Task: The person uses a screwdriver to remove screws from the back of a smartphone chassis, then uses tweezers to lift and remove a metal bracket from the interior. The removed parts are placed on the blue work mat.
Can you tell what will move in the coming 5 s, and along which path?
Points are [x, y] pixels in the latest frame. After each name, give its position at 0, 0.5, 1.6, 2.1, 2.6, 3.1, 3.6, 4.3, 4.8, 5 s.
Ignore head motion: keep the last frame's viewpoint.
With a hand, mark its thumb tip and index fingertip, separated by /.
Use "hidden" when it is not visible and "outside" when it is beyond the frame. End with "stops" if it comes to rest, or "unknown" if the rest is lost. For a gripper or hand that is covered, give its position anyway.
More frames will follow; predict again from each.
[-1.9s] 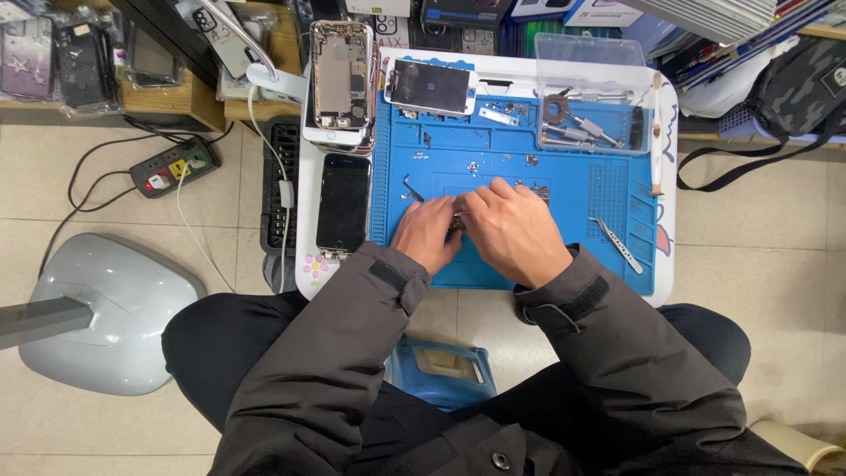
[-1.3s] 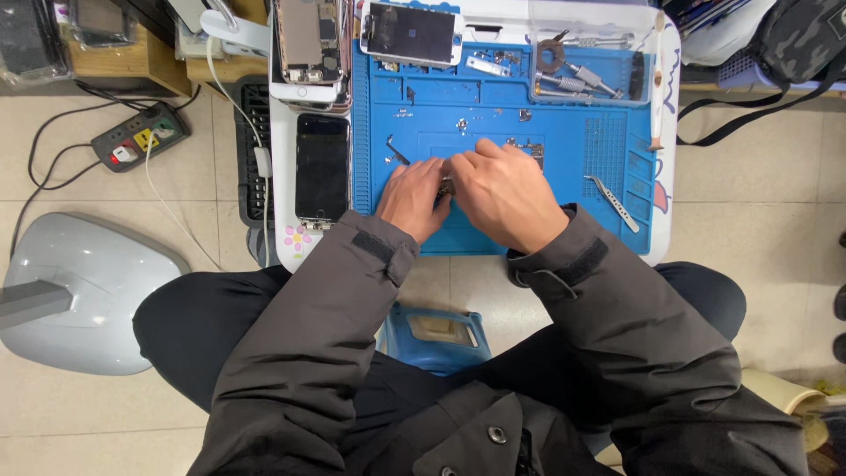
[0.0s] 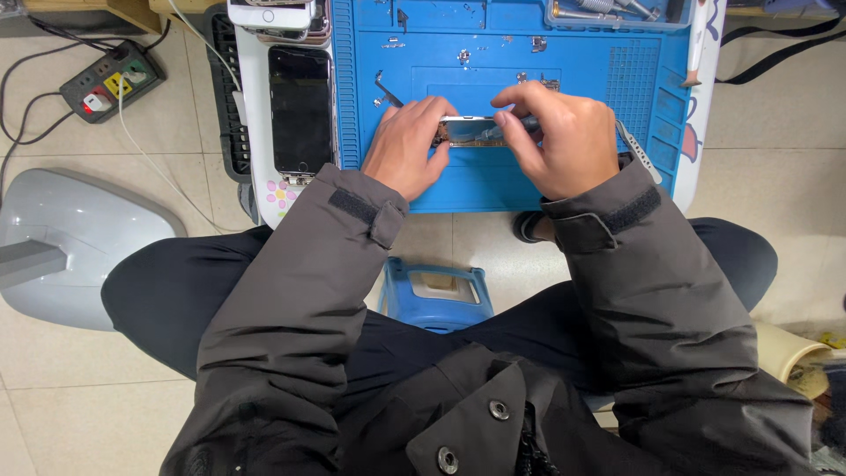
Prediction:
open metal smartphone chassis: [484, 132] [488, 131] [491, 115] [491, 117] [490, 117] [490, 117] [489, 119] [487, 118] [475, 109] [468, 112]
light blue precision screwdriver: [516, 130] [518, 123] [523, 106] [521, 109] [519, 109] [519, 111] [519, 111] [519, 108] [509, 97] [502, 100]
left hand: [447, 142]/[454, 124] [444, 147]/[456, 120] [444, 121]/[461, 109] [462, 129]/[461, 102] [461, 128]/[461, 101] [462, 130]/[462, 102] [457, 133]/[463, 102] [448, 115]/[431, 80] [443, 108]/[417, 61] [442, 106]/[414, 60]
right hand: [498, 112]/[497, 102] [508, 102]/[504, 96] [522, 88]/[516, 87] [519, 91]/[513, 90] [518, 94]/[511, 90] [516, 96]/[510, 91] [517, 95]/[511, 92] [517, 89]/[510, 86] [517, 79]/[505, 73] [510, 82]/[500, 78]

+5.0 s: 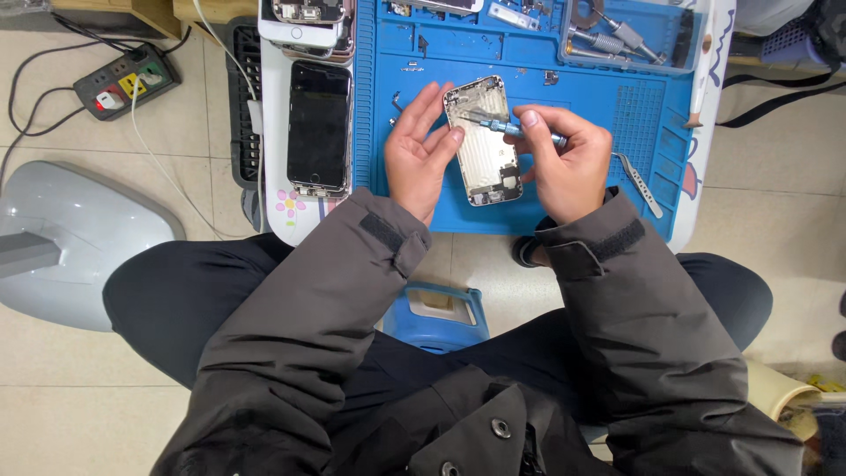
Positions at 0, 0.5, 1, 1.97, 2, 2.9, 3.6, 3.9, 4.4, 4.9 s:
open metal smartphone chassis: [484, 140] [476, 172] [486, 188] [490, 190] [490, 190] [492, 188] [491, 182] [491, 185] stops
light blue precision screwdriver: [517, 131] [552, 145] [544, 165] [535, 169] [535, 169] [538, 170] [533, 163] [532, 166] [538, 166] [539, 169]
left hand: [458, 133]/[434, 88] [457, 138]/[443, 107] [476, 152]/[466, 119] [481, 158]/[474, 129] [481, 158]/[473, 129] [485, 154]/[479, 128] [480, 149]/[474, 122] [478, 151]/[472, 122] [478, 152]/[473, 123] [483, 157]/[478, 128]
right hand: [526, 115]/[516, 110] [587, 134]/[558, 136] [545, 166]/[542, 155] [535, 167]/[530, 164] [535, 167]/[530, 164] [533, 171]/[533, 158] [541, 168]/[541, 166] [545, 165]/[538, 158] [554, 167]/[557, 153] [555, 165]/[546, 147]

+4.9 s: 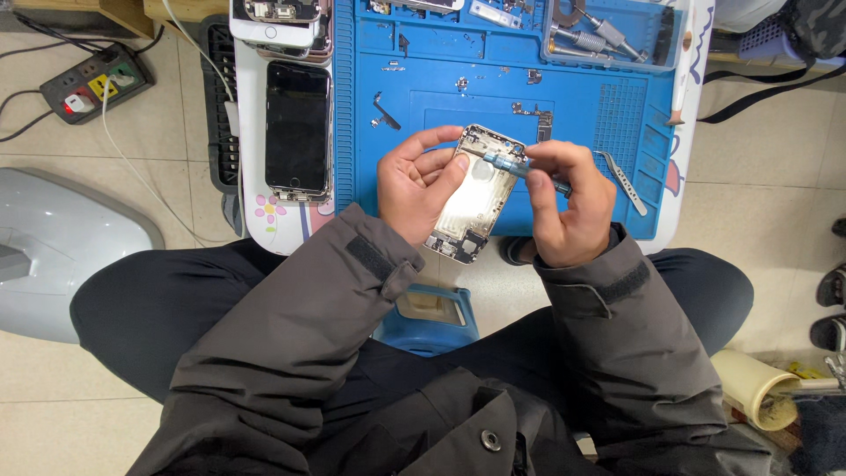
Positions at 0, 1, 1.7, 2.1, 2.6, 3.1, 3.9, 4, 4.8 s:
open metal smartphone chassis: [475, 193] [476, 195] [466, 199] [470, 200] [473, 199] [475, 198] [484, 196] [486, 193] [486, 173]
light blue precision screwdriver: [522, 171] [520, 175] [506, 182] [531, 182] [589, 171] [544, 195] [549, 182] [551, 180] [527, 175]
left hand: [465, 158]/[460, 128] [466, 160]/[463, 134] [450, 158]/[455, 135] [449, 157]/[452, 132] [453, 161]/[452, 135] [461, 156]/[457, 144] [453, 156]/[458, 145] [454, 159]/[458, 144] [414, 112]/[425, 104]
right hand: [538, 167]/[529, 148] [535, 168]/[519, 151] [507, 182]/[505, 159] [531, 180]/[533, 168] [566, 163]/[542, 153] [503, 179]/[511, 191] [515, 164]/[516, 180] [516, 167]/[517, 179] [511, 163]/[502, 161]

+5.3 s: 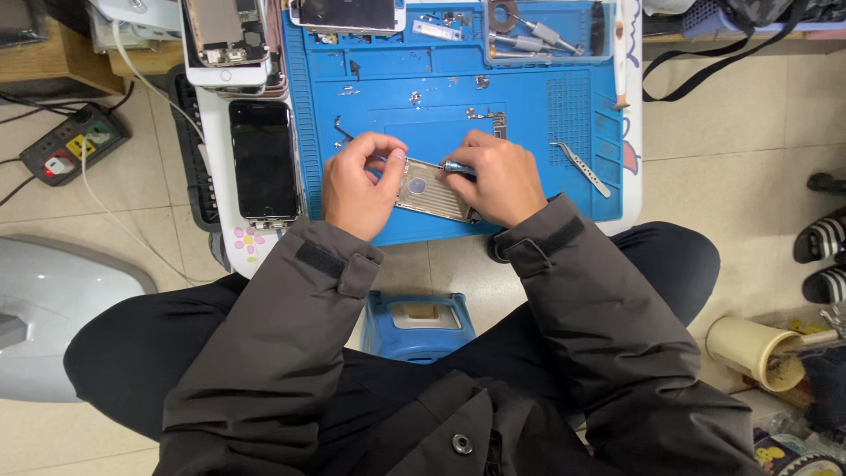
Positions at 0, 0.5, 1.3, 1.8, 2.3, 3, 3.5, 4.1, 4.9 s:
open metal smartphone chassis: [431, 189] [452, 192] [452, 192] [452, 192] [452, 192] [452, 192] [452, 192] [452, 192] [444, 196]
light blue precision screwdriver: [459, 168] [621, 89] [595, 89] [578, 118] [531, 143] [536, 144] [534, 149] [535, 148] [538, 143]
left hand: [396, 154]/[402, 152] [403, 143]/[414, 154] [419, 161]/[424, 152] [450, 160]/[448, 145] [474, 152]/[469, 142] [471, 161]/[465, 149] [469, 161]/[466, 150] [467, 166]/[456, 125] [414, 207]/[409, 164]
right hand: [448, 173]/[446, 167] [642, 70]/[599, 81] [582, 78]/[577, 78] [585, 102]/[556, 110] [510, 135]/[509, 136] [521, 133]/[515, 137] [514, 137]/[511, 143] [516, 138]/[509, 143] [519, 130]/[512, 138]

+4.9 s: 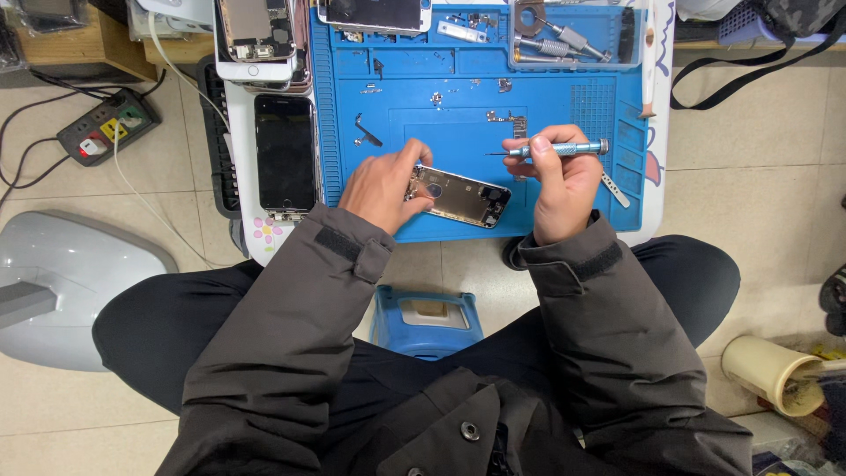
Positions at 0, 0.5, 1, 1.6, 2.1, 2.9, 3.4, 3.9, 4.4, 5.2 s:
open metal smartphone chassis: [459, 197] [456, 171] [466, 194] stops
light blue precision screwdriver: [556, 149] [555, 152] [542, 154] [515, 175] [513, 176] [514, 176] [513, 175] [513, 175] [512, 168] [512, 160]
left hand: [428, 206]/[426, 163] [431, 148]/[423, 117] [445, 150]/[457, 128] [446, 151]/[459, 119] [445, 152]/[461, 122] [445, 153]/[457, 121] [443, 155]/[459, 122] [444, 154]/[459, 121] [441, 150]/[455, 117] [445, 154]/[452, 114]
right hand: [538, 136]/[530, 143] [538, 142]/[533, 144] [538, 147]/[535, 143] [503, 165]/[508, 165] [498, 164]/[503, 165] [497, 167]/[503, 167] [499, 165]/[505, 165] [499, 166]/[504, 164] [518, 156]/[524, 155] [525, 157]/[519, 139]

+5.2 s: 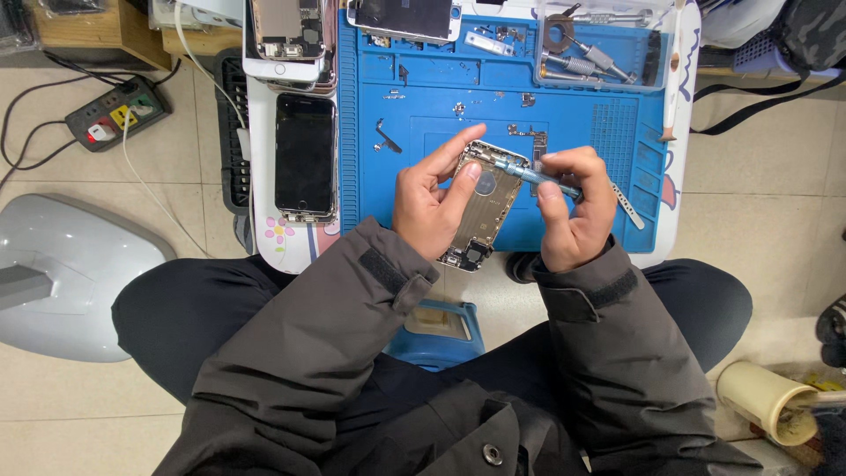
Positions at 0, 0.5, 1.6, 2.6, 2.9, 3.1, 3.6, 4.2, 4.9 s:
right hand: [552, 176]/[546, 157] [549, 178]/[535, 164] [547, 178]/[533, 158] [545, 175]/[544, 145] [559, 170]/[533, 153] [548, 174]/[540, 146] [544, 173]/[541, 146] [542, 174]/[537, 146] [543, 174]/[527, 149]

